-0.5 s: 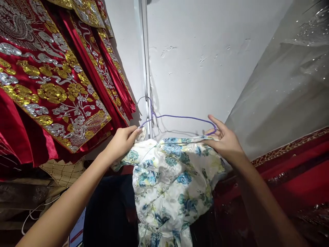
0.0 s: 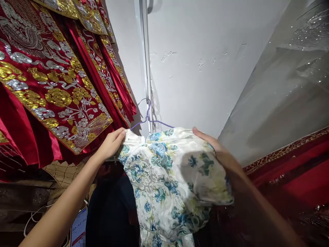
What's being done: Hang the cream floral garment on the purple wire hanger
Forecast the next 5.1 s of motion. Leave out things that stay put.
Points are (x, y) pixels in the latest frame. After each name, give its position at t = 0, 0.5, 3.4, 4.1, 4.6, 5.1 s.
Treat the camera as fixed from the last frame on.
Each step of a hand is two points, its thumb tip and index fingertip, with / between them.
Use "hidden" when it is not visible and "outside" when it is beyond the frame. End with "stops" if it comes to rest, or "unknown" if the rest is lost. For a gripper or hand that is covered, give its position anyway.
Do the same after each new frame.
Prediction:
cream floral garment: (166, 180) (159, 175) (135, 185) (151, 179) (156, 175) (159, 165)
purple wire hanger: (153, 123) (152, 123) (126, 142) (148, 130) (146, 128) (145, 126)
left hand: (127, 133)/(128, 139) (122, 140)/(125, 144) unknown

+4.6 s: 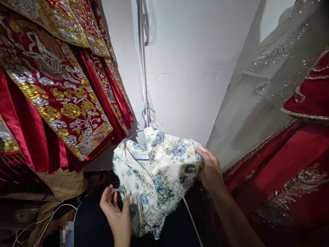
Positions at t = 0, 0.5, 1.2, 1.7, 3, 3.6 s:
cream floral garment: (154, 177) (157, 168) (155, 169) (146, 185) (151, 179) (150, 169)
purple wire hanger: (144, 136) (143, 133) (143, 137) (144, 141) (145, 144) (145, 144)
left hand: (126, 192)/(109, 185) (153, 171)/(154, 176) (159, 190)/(159, 197) (157, 206)/(157, 221) (155, 205)/(158, 209) (160, 197)/(154, 185)
right hand: (198, 149)/(195, 144) (191, 153)/(188, 150) (199, 146)/(193, 145) (189, 150)/(188, 150) (153, 197)/(158, 207) (161, 187)/(162, 198)

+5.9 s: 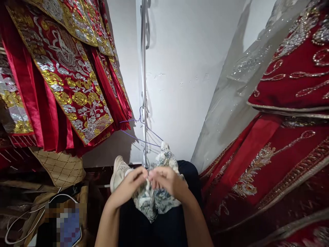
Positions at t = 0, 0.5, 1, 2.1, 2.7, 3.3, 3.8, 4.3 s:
cream floral garment: (157, 189) (150, 188) (171, 207) (141, 177) (139, 176) (139, 172) (148, 163) (147, 167)
purple wire hanger: (141, 132) (141, 132) (141, 132) (141, 132) (141, 132) (154, 132) (144, 125) (143, 126)
left hand: (147, 177)/(146, 183) (186, 218)/(196, 225) (153, 181)/(146, 193) (118, 159)/(119, 161) (112, 155)/(114, 158) (126, 137)/(130, 131) (122, 130)/(123, 129) (121, 135)/(121, 138)

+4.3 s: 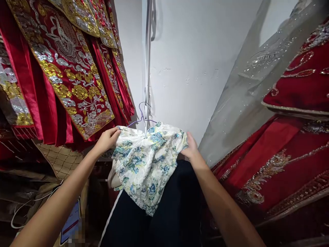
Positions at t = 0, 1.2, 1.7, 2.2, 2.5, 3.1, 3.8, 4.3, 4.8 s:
cream floral garment: (147, 163) (146, 160) (141, 155) (139, 161) (143, 159) (149, 155) (144, 157) (144, 159) (145, 160)
purple wire hanger: (144, 121) (147, 123) (139, 124) (144, 131) stops
right hand: (185, 127)/(173, 130) (166, 138)/(172, 121) (158, 143)/(158, 125) (148, 164)/(152, 173) (149, 171)/(151, 179) (152, 175)/(154, 168) (154, 177)/(153, 172) (152, 178)/(150, 175) (154, 175)/(154, 177)

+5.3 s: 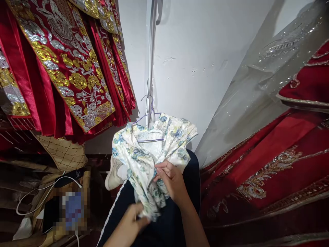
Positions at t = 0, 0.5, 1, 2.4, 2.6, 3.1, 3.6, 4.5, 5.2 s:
cream floral garment: (150, 158) (145, 163) (145, 161) (146, 162) (153, 162) (157, 170) (170, 207) (139, 165) (143, 161)
purple wire hanger: (150, 123) (150, 123) (150, 123) (150, 123) (150, 123) (150, 123) (150, 123) (150, 123) (158, 126)
left hand: (153, 222)/(152, 221) (127, 183)/(125, 176) (150, 185)/(145, 191) (126, 155)/(125, 160) (139, 160)/(138, 164) (162, 193)/(170, 197) (152, 202)/(160, 205) (118, 158)/(112, 159) (129, 124)/(130, 123)
right hand: (158, 168)/(156, 167) (157, 166)/(156, 167) (158, 126)/(156, 126) (147, 173)/(149, 176) (152, 188)/(153, 192) (170, 160)/(153, 169) (185, 192)/(177, 195) (155, 134)/(152, 133) (167, 144)/(163, 141)

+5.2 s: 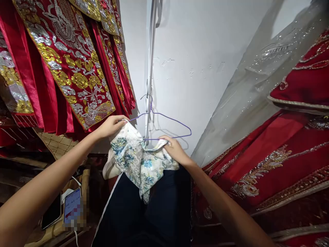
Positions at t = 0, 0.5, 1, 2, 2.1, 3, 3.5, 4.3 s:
cream floral garment: (141, 159) (154, 149) (151, 154) (121, 186) (125, 176) (145, 151) stops
purple wire hanger: (155, 125) (152, 113) (151, 114) (132, 157) (122, 145) (146, 123) stops
left hand: (128, 123)/(129, 122) (124, 120)/(128, 122) (128, 121)/(126, 127) (125, 159)/(131, 159) (112, 148)/(117, 150) (146, 160)/(147, 155) (147, 172)/(147, 177) (148, 170)/(145, 163)
right hand: (165, 144)/(161, 140) (187, 122)/(181, 126) unknown

